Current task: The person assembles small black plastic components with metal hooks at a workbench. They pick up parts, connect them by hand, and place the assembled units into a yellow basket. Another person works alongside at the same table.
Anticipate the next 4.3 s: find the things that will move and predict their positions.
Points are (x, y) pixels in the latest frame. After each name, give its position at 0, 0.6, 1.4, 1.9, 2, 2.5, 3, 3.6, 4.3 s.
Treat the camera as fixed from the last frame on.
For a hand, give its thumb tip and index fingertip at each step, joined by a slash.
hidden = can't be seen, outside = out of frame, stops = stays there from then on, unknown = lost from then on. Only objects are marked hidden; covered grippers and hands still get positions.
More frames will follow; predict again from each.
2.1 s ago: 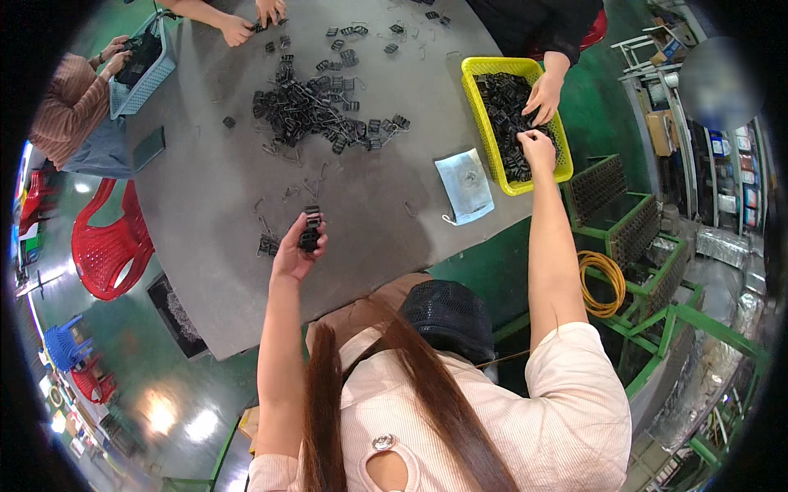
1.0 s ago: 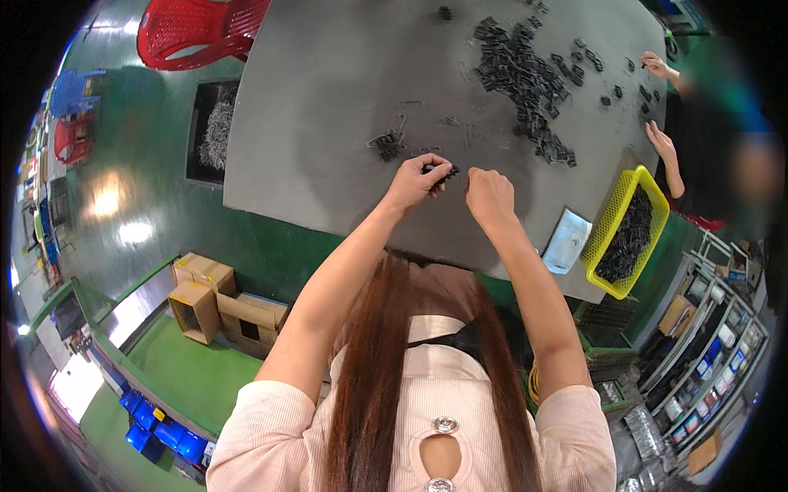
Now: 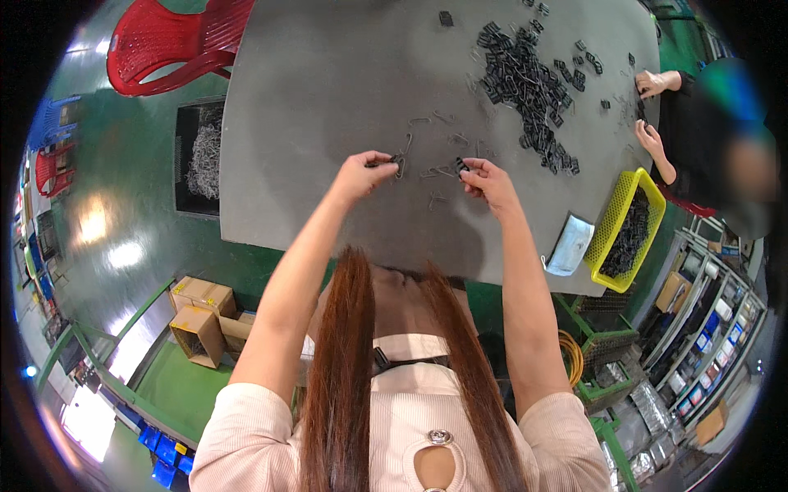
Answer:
black plastic clip: (463, 167) (488, 191) hidden hidden hidden hidden hidden hidden hidden
left hand: (390, 174)/(381, 164) (392, 158)/(404, 157) (599, 243)/(601, 219) (413, 168)/(408, 141) (403, 166)/(398, 140) (436, 164)/(437, 136) (484, 120)/(497, 100) (539, 161)/(542, 151) (509, 149)/(508, 143)
right hand: (463, 172)/(463, 164) (494, 182)/(482, 174) (638, 263)/(649, 263) (532, 150)/(542, 153) (525, 146)/(536, 149) (558, 134)/(555, 131) (547, 178)/(544, 175) (561, 178)/(570, 170) (562, 184)/(557, 179)

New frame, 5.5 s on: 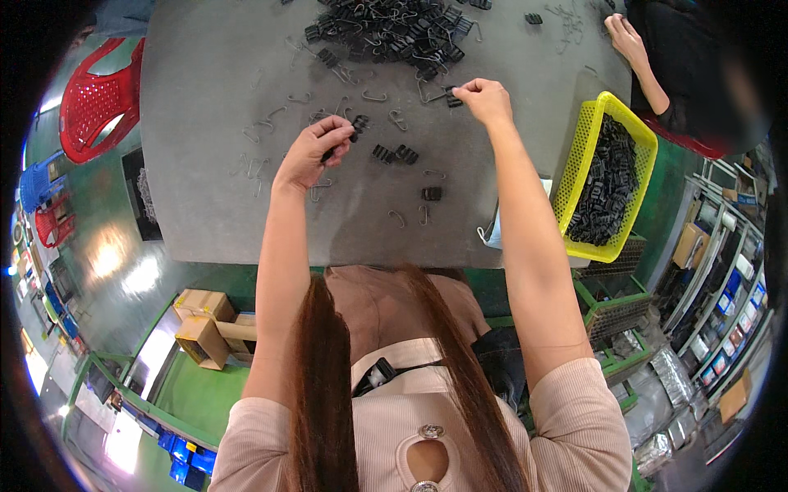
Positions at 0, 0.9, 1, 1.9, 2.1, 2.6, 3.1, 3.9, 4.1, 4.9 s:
bunch of black plastic clips: (345, 137) (333, 158) (334, 160) (332, 150) (342, 158) (358, 175) (406, 192) hidden hidden hidden
bunch of black plastic clips: (454, 96) (411, 155) (397, 164) (401, 165) (433, 136) (463, 169) (458, 192) hidden hidden hidden
bunch of metal hooks: hidden hidden hidden hidden hidden hidden hidden (356, 118) (322, 120) (241, 153)
left hand: (346, 132)/(347, 136) (331, 143)/(344, 138) (333, 144)/(346, 140) (350, 149)/(352, 140) (340, 140)/(347, 139) (364, 166)/(362, 168) (419, 175)/(422, 180) (455, 138)/(458, 108) (377, 100)/(365, 73) (379, 144)/(371, 112)
right hand: (453, 89)/(460, 92) (389, 135)/(383, 136) (368, 148)/(363, 144) (378, 135)/(374, 156) (418, 99)/(414, 115) (449, 154)/(447, 164) (456, 196)/(460, 186) (573, 188)/(587, 171) (527, 168)/(534, 144) (350, 113)/(343, 99)

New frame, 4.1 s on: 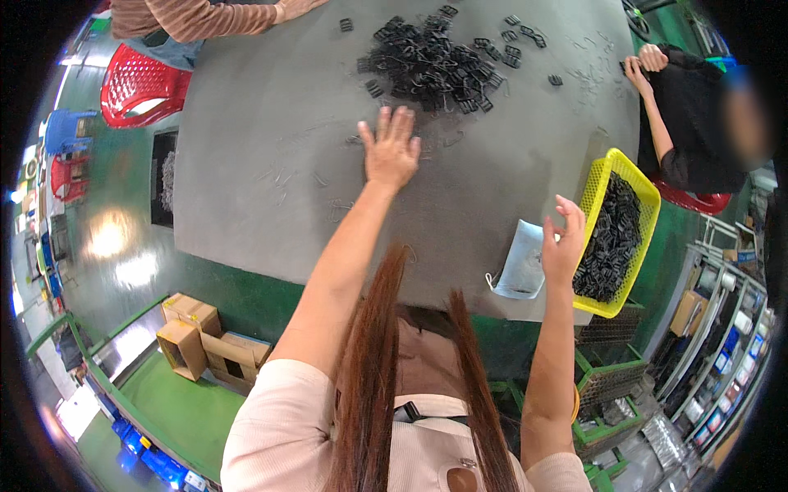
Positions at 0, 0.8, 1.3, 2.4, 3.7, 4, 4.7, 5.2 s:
bunch of metal hooks: (363, 148) (277, 162) (268, 154) hidden hidden hidden hidden hidden
left hand: (416, 141)/(409, 113) (409, 184)/(408, 153) (328, 119)/(315, 95) (214, 179)/(208, 160) (413, 109)/(425, 101) (426, 98)/(422, 91) (428, 81)/(433, 83) (407, 121)/(407, 123)
right hand: (549, 221)/(557, 197) (391, 147)/(387, 132) (423, 164)/(418, 155) (386, 256)/(384, 247) (448, 142)/(445, 131) (475, 179)/(476, 173) (482, 170)/(483, 159) (473, 172)/(473, 167)

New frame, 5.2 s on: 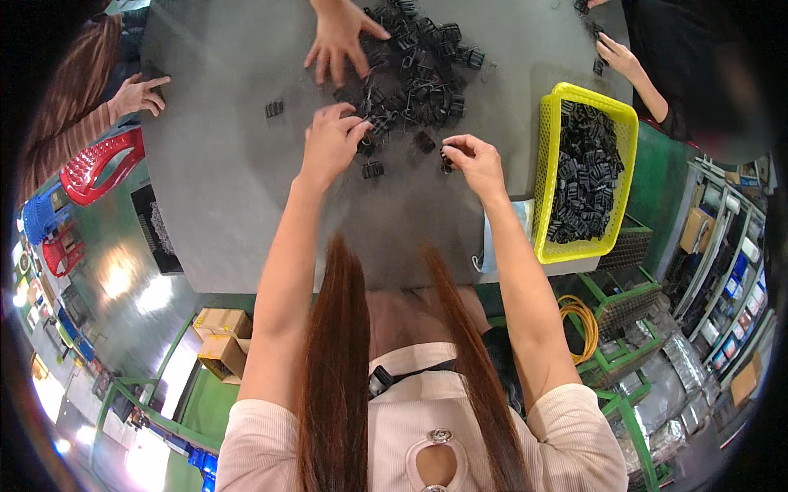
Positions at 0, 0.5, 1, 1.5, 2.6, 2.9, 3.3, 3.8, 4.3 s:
left hand: (367, 125)/(367, 123) (372, 103)/(379, 95) (344, 111)/(356, 111) (347, 130)/(357, 123) (362, 139)/(362, 133) (329, 157)/(324, 145) (315, 116)/(307, 109) (339, 96)/(332, 93) (313, 129)/(314, 141)
right hand: (446, 154)/(446, 147) (418, 121)/(424, 118) (423, 120)/(424, 120) (377, 116)/(382, 109) (407, 161)/(404, 161) (352, 95)/(358, 89) (379, 113)/(389, 103) (415, 119)/(416, 107) (415, 113)/(413, 106)

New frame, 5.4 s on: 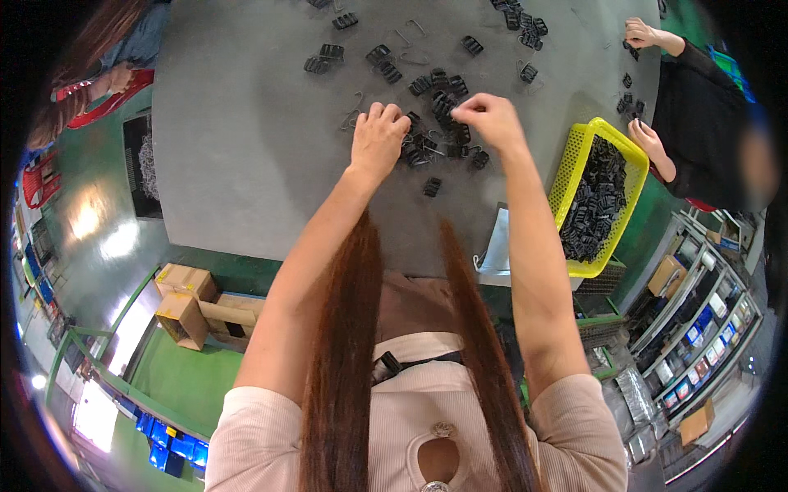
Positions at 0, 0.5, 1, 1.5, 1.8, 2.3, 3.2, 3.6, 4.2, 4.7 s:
bunch of black plastic clips: hidden hidden hidden hidden (369, 144) (421, 97) (393, 88) (448, 97) (442, 100) (370, 55)
bunch of black plastic clips: hidden hidden hidden (457, 132) (515, 145) (483, 150) (504, 89) (497, 83) hidden hidden
left hand: (402, 134)/(405, 127) (368, 117)/(365, 112) (365, 140)/(363, 129) (415, 153)/(409, 138) (374, 125)/(377, 128) (425, 104)/(410, 94) (408, 63)/(412, 69) (463, 101)/(448, 91) (449, 101)/(443, 79) (382, 60)/(368, 49)
right hand: (454, 114)/(460, 110) (443, 155)/(448, 150) (474, 160)/(477, 148) (452, 137)/(462, 128) (513, 140)/(512, 137) (475, 156)/(472, 154) (497, 66)/(492, 66) (490, 86)/(497, 85) (509, 139)/(519, 127) (444, 77)/(439, 81)

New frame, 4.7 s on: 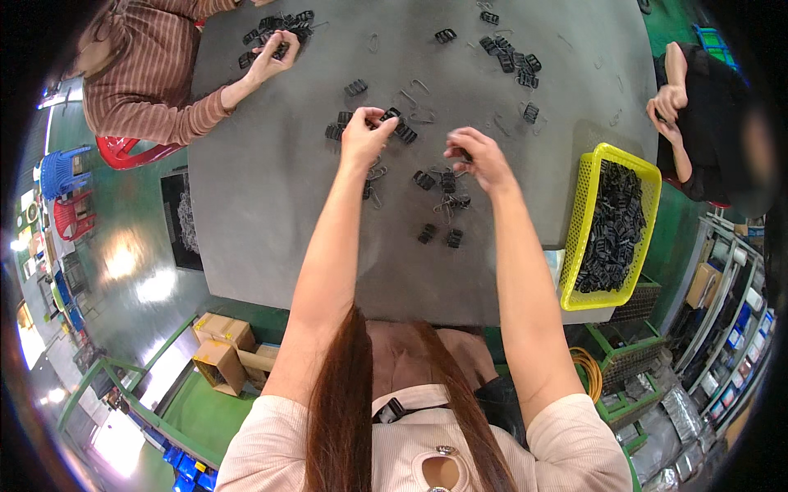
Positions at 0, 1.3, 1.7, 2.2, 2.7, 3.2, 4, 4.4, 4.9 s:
bunch of black plastic clips: (384, 119) (343, 135) (320, 189) (353, 210) (400, 230) (395, 247) (412, 244) (428, 231) (524, 242)
bunch of black plastic clips: (465, 154) (356, 115) (430, 156) (448, 185) hidden hidden hidden hidden hidden
black plastic clip: hidden hidden hidden hidden hidden hidden (447, 191) (475, 191) (592, 238)
left hand: (395, 124)/(381, 114) (355, 136)/(345, 136) (317, 162)/(324, 173) (365, 189)/(361, 189) (390, 225)/(407, 224) (397, 229)/(412, 226) (422, 248)/(425, 234) (442, 235)/(429, 222) (533, 259)/(527, 229)
right hand: (453, 134)/(449, 138) (350, 111)/(360, 104) (413, 135)/(410, 142) (440, 191)/(446, 189) (600, 227)/(619, 210) (443, 182)/(461, 170) (454, 193)/(456, 182) (484, 198)/(487, 196) (599, 249)/(595, 246)

